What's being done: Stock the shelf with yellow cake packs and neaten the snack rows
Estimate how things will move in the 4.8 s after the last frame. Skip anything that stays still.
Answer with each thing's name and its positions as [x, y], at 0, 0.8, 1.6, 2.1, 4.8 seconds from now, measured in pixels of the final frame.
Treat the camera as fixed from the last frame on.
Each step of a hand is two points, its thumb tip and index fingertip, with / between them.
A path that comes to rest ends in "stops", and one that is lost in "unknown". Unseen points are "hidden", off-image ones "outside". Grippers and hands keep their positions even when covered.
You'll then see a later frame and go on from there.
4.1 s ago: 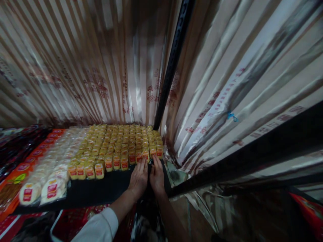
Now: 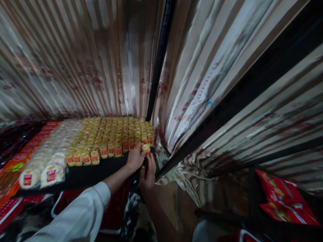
yellow cake pack with red label: [146, 149] [152, 143] stops
left hand: [144, 151]/[145, 146] [150, 144]/[154, 139] [150, 152]/[153, 148] [149, 153]/[151, 150] [102, 203]/[105, 195]
right hand: [145, 166]/[148, 155] [148, 157]/[151, 147] [147, 156]/[146, 148] [149, 156]/[151, 148] [97, 192]/[99, 191]

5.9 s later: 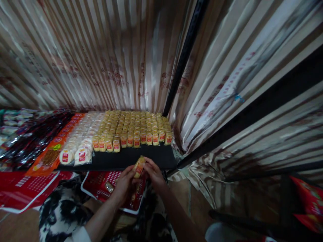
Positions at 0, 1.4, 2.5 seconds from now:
yellow cake pack with red label: [139, 167] [164, 141] [163, 139]
left hand: [137, 169]/[138, 167] [161, 143]/[162, 139] [158, 147]/[161, 140]
right hand: [144, 162]/[142, 158] [168, 153]/[166, 146] [164, 152]/[163, 141]

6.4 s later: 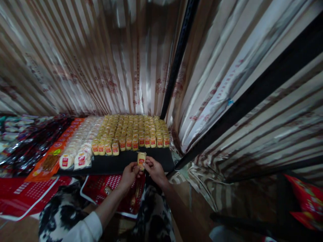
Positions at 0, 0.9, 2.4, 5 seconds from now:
yellow cake pack with red label: [142, 161] [144, 152] [142, 143] [142, 144]
left hand: [142, 165]/[141, 165] [140, 151]/[139, 144] [139, 157]/[142, 148] unknown
right hand: [143, 163]/[142, 158] [147, 154]/[146, 151] [147, 149]/[143, 146] unknown

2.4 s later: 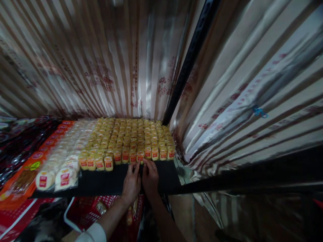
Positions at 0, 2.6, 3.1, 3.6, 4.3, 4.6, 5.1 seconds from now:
yellow cake pack with red label: hidden hidden hidden [130, 209] [142, 181] [149, 170] [145, 156]

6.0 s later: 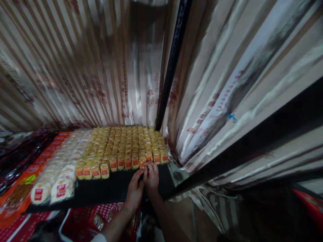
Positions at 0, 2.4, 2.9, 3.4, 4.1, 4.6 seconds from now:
yellow cake pack with red label: hidden hidden hidden [106, 223] [121, 216] [147, 185]

